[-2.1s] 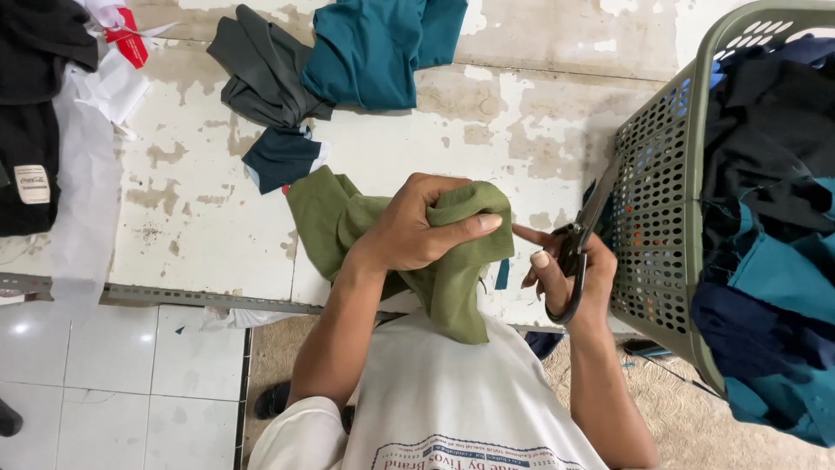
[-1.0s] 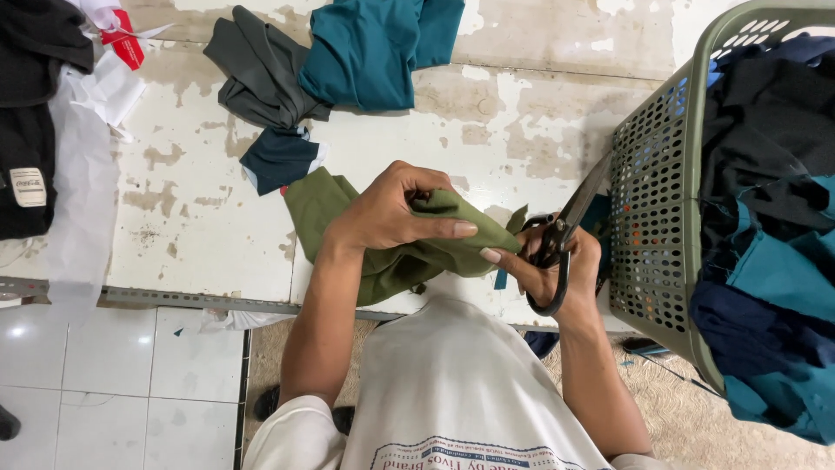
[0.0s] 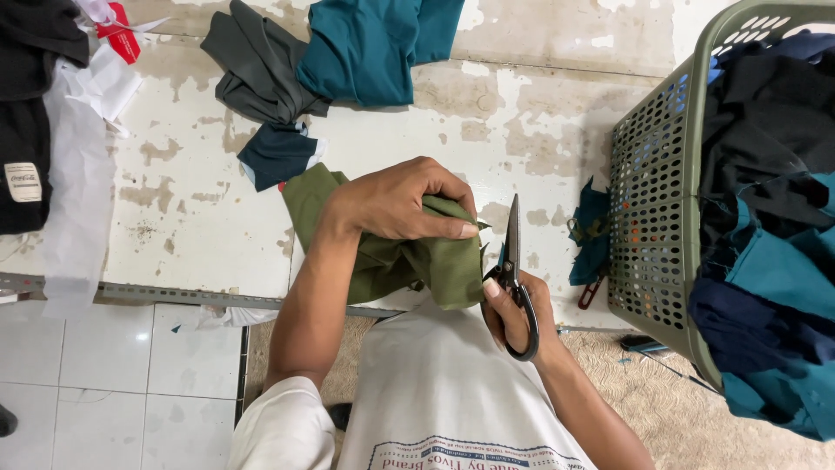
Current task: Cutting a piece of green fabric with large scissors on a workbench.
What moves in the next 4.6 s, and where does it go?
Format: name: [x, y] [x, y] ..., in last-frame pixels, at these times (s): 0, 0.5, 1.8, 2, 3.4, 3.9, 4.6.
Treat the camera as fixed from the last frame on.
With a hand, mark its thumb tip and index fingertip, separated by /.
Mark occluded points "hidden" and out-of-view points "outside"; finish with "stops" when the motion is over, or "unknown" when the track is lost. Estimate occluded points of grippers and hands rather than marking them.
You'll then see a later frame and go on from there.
olive green fabric: [404, 252] [403, 253] [392, 238] [389, 232] [380, 214] [383, 213] [388, 216]
large black-handled scissors: [510, 274] [498, 290] [520, 239] [520, 242] [535, 231] [549, 234] [555, 227]
left hand: [475, 228]/[472, 237] [481, 218]/[473, 224] [424, 213]/[426, 207] [421, 191]/[435, 176] [468, 216]/[456, 231] [473, 221]/[465, 231] [479, 232]/[474, 240]
right hand: [489, 279]/[491, 307] [484, 309]/[484, 319] [473, 254]/[500, 257] [472, 251]/[500, 257] [477, 235]/[510, 247] [486, 236]/[522, 249] [490, 230]/[525, 244]

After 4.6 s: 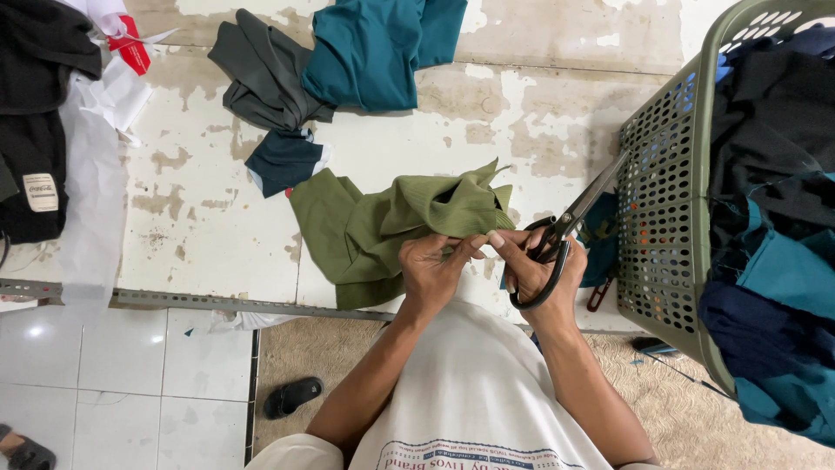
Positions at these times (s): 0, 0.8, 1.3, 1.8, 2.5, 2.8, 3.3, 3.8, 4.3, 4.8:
large black-handled scissors: [560, 231] [567, 223] [565, 215] [585, 208] [570, 206] [573, 237] [571, 220] [547, 208] [563, 198] [545, 204]
left hand: [483, 237]/[478, 245] [486, 238]/[480, 245] [488, 241]/[481, 246] [479, 237]/[471, 249] [481, 238]/[471, 250] [467, 228]/[450, 250] [478, 233]/[462, 257] [481, 241]/[465, 254] [476, 239]/[464, 247] [446, 223]/[438, 257]
right hand: [494, 235]/[529, 248] [504, 226]/[538, 239] [502, 223]/[535, 232] [517, 211]/[552, 222] [510, 210]/[539, 221] [528, 248]/[557, 260] [507, 223]/[539, 238] [492, 217]/[524, 225] [500, 206]/[532, 217] [487, 217]/[523, 221]

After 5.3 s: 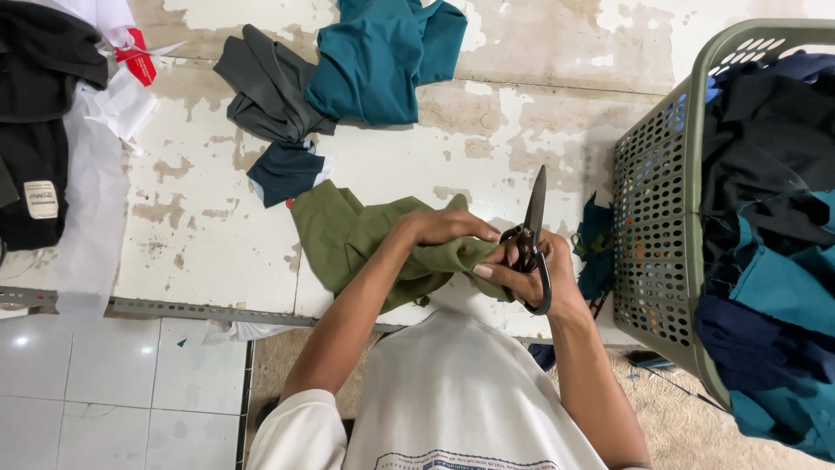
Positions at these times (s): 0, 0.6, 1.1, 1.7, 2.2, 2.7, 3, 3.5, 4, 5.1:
olive green fabric: [380, 235] [385, 237] [394, 244] [393, 243] [398, 244] [426, 236] [432, 222] [427, 226] [418, 230] [417, 243]
large black-handled scissors: [530, 240] [543, 232] [534, 236] [538, 239] [552, 239] [598, 244] [585, 245] [565, 237] [573, 232] [590, 221]
left hand: [499, 235]/[501, 241] [489, 252]/[494, 261] [498, 264]/[488, 265] [484, 276]/[480, 274] [489, 279]/[486, 276] [457, 144]/[462, 165] [439, 93]/[432, 119] [447, 68]/[437, 95] [462, 174]/[442, 176] [471, 211]/[467, 184]
right hand: [479, 268]/[508, 260] [492, 257]/[521, 253] [490, 258]/[517, 254] [491, 262]/[518, 259] [503, 263]/[532, 261] [541, 261]/[572, 264] [533, 261]/[563, 265] [514, 246]/[542, 256] [519, 233]/[547, 244] [529, 223]/[560, 236]

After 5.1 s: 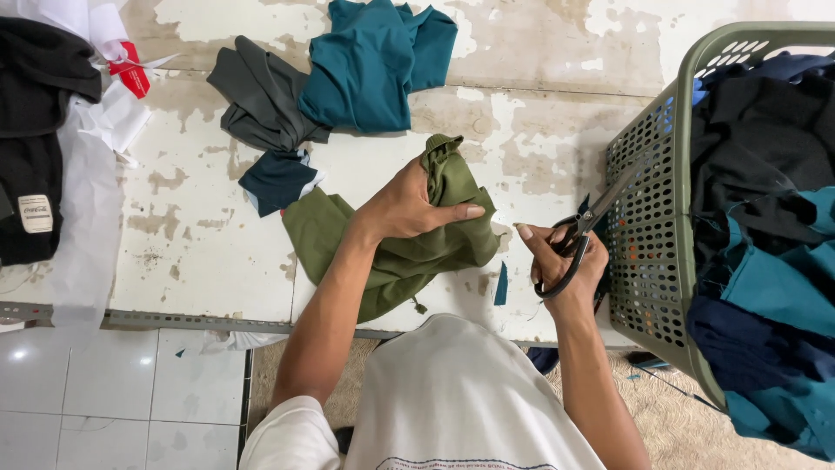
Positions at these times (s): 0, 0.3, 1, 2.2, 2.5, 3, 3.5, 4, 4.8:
olive green fabric: [411, 251] [413, 252] [412, 259] [412, 265] [413, 261] [415, 263] [413, 262] [412, 257] [411, 268]
large black-handled scissors: [582, 226] [564, 239] [563, 225] [554, 225] [546, 228] [535, 260] [550, 256] [507, 278] [515, 276]
left hand: [464, 218]/[460, 192] [470, 216]/[456, 197] [467, 237]/[458, 212] [472, 227]/[461, 221] [462, 213]/[447, 206] [467, 218]/[455, 198] [454, 254]/[455, 215] [467, 233]/[471, 196] [462, 263]/[473, 205]
right hand: [522, 229]/[553, 241] [507, 244]/[540, 254] [501, 228]/[533, 237] [494, 248]/[529, 247] [489, 248]/[526, 246] [486, 266]/[511, 276] [501, 257]/[525, 271] [488, 281]/[483, 300] [480, 285]/[493, 294]

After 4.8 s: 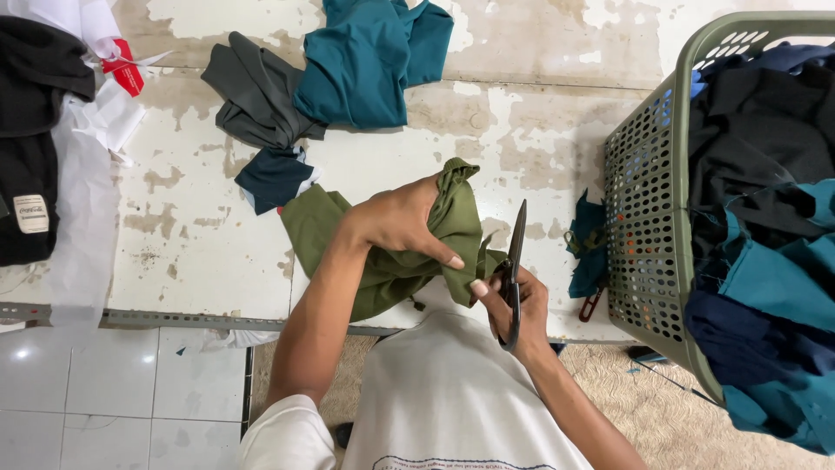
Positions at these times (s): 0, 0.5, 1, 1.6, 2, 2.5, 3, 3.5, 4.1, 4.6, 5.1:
large black-handled scissors: [511, 272] [510, 268] [496, 278] [499, 273] [496, 274] [499, 273] [500, 272] [499, 271] [500, 269] [507, 268] [553, 230]
left hand: [457, 258]/[469, 200] [459, 239]/[465, 194] [460, 224]/[457, 192] [470, 221]/[466, 190] [468, 217]/[464, 188] [473, 216]/[468, 187] [476, 213]/[469, 184] [479, 208]/[472, 181] [477, 208]/[470, 183] [478, 214]/[467, 192] [477, 243]/[483, 219]
right hand: [477, 281]/[490, 290] [489, 271]/[488, 291] [488, 294]/[473, 295] [488, 279]/[478, 295] [486, 285]/[477, 293] [486, 281]/[476, 297] [489, 277]/[482, 299] [484, 272]/[483, 293] [484, 271]/[483, 290] [506, 278]/[486, 284] [491, 239]/[520, 245]

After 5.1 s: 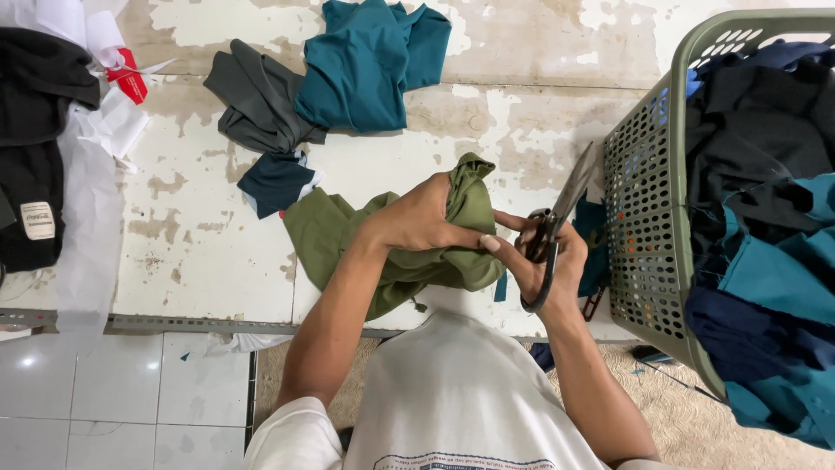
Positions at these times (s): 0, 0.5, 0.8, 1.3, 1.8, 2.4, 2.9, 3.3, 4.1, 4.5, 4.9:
large black-handled scissors: [551, 228] [568, 221] [573, 219] [578, 213] [585, 212] [573, 210] [582, 210] [565, 211] [542, 243] [505, 270] [503, 269]
left hand: [476, 243]/[481, 219] [475, 239]/[474, 216] [479, 231]/[476, 215] [483, 232]/[476, 216] [477, 223]/[468, 213] [477, 215]/[466, 208] [472, 214]/[465, 205] [473, 216]/[473, 198] [467, 222]/[457, 197] [481, 227]/[467, 205] [478, 227]/[471, 192]
right hand: [489, 238]/[519, 244] [504, 217]/[529, 229] [511, 212]/[535, 226] [510, 212]/[536, 223] [515, 207]/[546, 220] [500, 211]/[532, 220] [510, 207]/[543, 219] [495, 211]/[529, 219] [536, 255]/[511, 256] [502, 275]/[485, 287] [499, 273]/[487, 293]

